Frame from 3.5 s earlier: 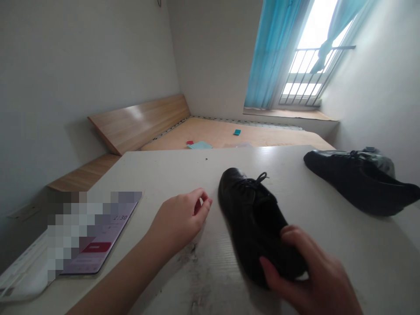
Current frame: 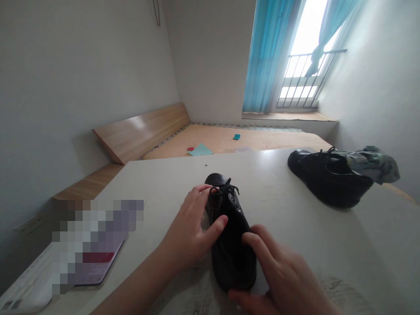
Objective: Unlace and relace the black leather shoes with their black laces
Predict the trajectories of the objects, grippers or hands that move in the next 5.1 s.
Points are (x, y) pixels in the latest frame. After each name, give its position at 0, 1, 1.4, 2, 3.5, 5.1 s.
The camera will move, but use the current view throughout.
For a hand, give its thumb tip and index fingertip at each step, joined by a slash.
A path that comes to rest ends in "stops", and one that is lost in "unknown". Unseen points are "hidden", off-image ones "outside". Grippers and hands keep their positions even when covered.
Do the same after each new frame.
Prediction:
black leather shoe: (230, 234) (223, 246) (223, 246) (221, 244) (221, 254) (218, 248)
black shoelace: (224, 190) (232, 200) (232, 202) (218, 208) (215, 214) (213, 215)
left hand: (220, 213)/(218, 193) (214, 219)/(217, 216) (214, 219)/(218, 218) (202, 232)/(207, 225) (208, 215)/(212, 214) (210, 206)/(209, 217)
right hand: (231, 285)/(240, 240) (255, 177)/(254, 182) (255, 175)/(260, 184) (232, 238)/(216, 212) (229, 238)/(222, 238) (269, 287)/(271, 305)

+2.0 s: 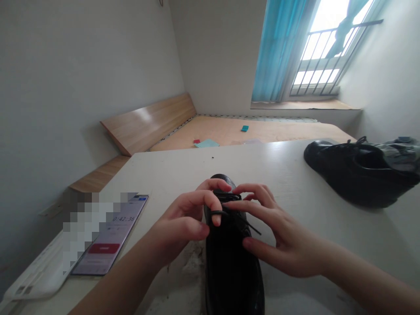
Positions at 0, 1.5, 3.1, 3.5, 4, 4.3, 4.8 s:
black leather shoe: (231, 247) (230, 256) (227, 250) (230, 251) (229, 252) (229, 252) (219, 255)
black shoelace: (227, 206) (223, 211) (222, 214) (232, 213) (228, 208) (230, 200) (213, 207)
left hand: (209, 234)/(215, 226) (215, 212)/(220, 211) (218, 202)/(216, 215) (226, 216)/(226, 218) (217, 205)/(211, 210) (221, 194)/(213, 210) (175, 162)/(188, 210)
right hand: (243, 239)/(225, 209) (239, 238)/(232, 238) outside (240, 214)/(231, 210) (254, 203)/(249, 216) (279, 178)/(296, 211) (264, 204)/(258, 231)

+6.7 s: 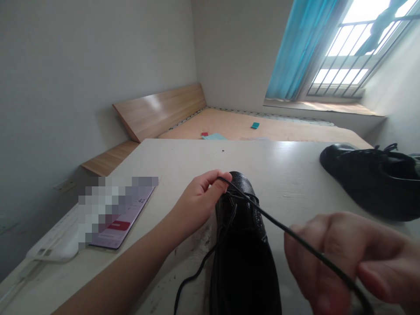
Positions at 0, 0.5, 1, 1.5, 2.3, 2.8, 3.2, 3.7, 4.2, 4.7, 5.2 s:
black shoelace: (246, 201) (228, 197) (240, 177) (246, 192) (248, 202) (240, 193) (250, 184) (253, 170) (261, 163) (255, 196) (251, 191)
left hand: (230, 174)/(225, 192) (225, 168)/(231, 192) (229, 174)/(236, 202) (232, 184)/(235, 201) (225, 202)/(249, 212) (235, 189)/(235, 200) (228, 182)/(228, 198) (227, 182)/(227, 198) (227, 182)/(226, 198) (228, 181)/(227, 197) (224, 174)/(224, 190)
right hand: (347, 257)/(314, 284) (243, 207)/(239, 205) (247, 120)/(262, 134) (373, 214)/(332, 185) (245, 188)/(259, 196) (239, 188)/(244, 195) (260, 178)/(273, 182) (263, 130)/(281, 135) (314, 83)/(326, 99) (263, 215)/(274, 214) (259, 202)/(267, 201)

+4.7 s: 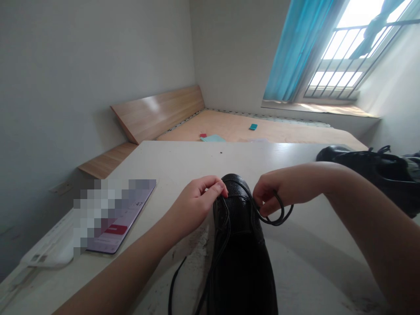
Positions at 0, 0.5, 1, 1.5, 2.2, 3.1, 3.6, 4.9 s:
black shoelace: (251, 199) (248, 193) (246, 192) (242, 186) (208, 178) (224, 174) (219, 177) (283, 201)
left hand: (224, 184)/(223, 200) (220, 177)/(221, 193) (219, 176)/(221, 191) (218, 184)/(213, 198) (185, 150)/(196, 164) (221, 195)/(226, 194) (209, 173)/(213, 184) unknown
right hand: (260, 217)/(271, 216) (255, 205)/(263, 203) (259, 208)/(271, 207) (252, 183)/(265, 185) (217, 201)/(216, 202) (223, 144)/(231, 169) (211, 161)/(221, 176) (285, 223)/(267, 200)

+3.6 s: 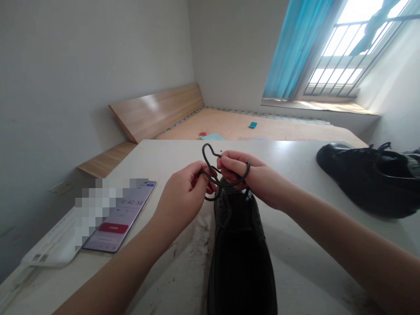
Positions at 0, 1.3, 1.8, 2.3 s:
black leather shoe: (240, 244) hidden (241, 233) (241, 219)
black shoelace: (220, 175) (284, 199) (300, 200) (300, 200)
right hand: (212, 159)/(222, 174) (286, 220)/(268, 198) (260, 311)/(235, 289) (244, 273)/(236, 264)

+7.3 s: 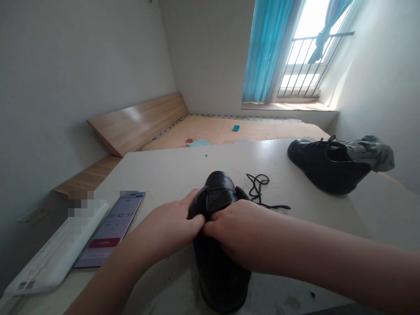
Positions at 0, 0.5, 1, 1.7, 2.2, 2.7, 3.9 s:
black leather shoe: (220, 245) (223, 244) (227, 243) (202, 230) (200, 238) hidden (224, 296)
black insole: hidden (261, 223) (320, 160) (226, 242) (223, 239) (227, 239) (224, 231)
left hand: (199, 215)/(206, 195) (208, 212)/(219, 181) (213, 222)/(230, 223) (211, 195)/(210, 198) (207, 198)/(212, 196) (211, 198)/(221, 186) (216, 208)/(222, 205)
right hand: (224, 242)/(212, 241) (250, 190)/(262, 207) (323, 120)/(314, 144) (240, 198)/(230, 198) (222, 209)/(213, 206) (238, 211)/(218, 190) (240, 211)/(225, 201)

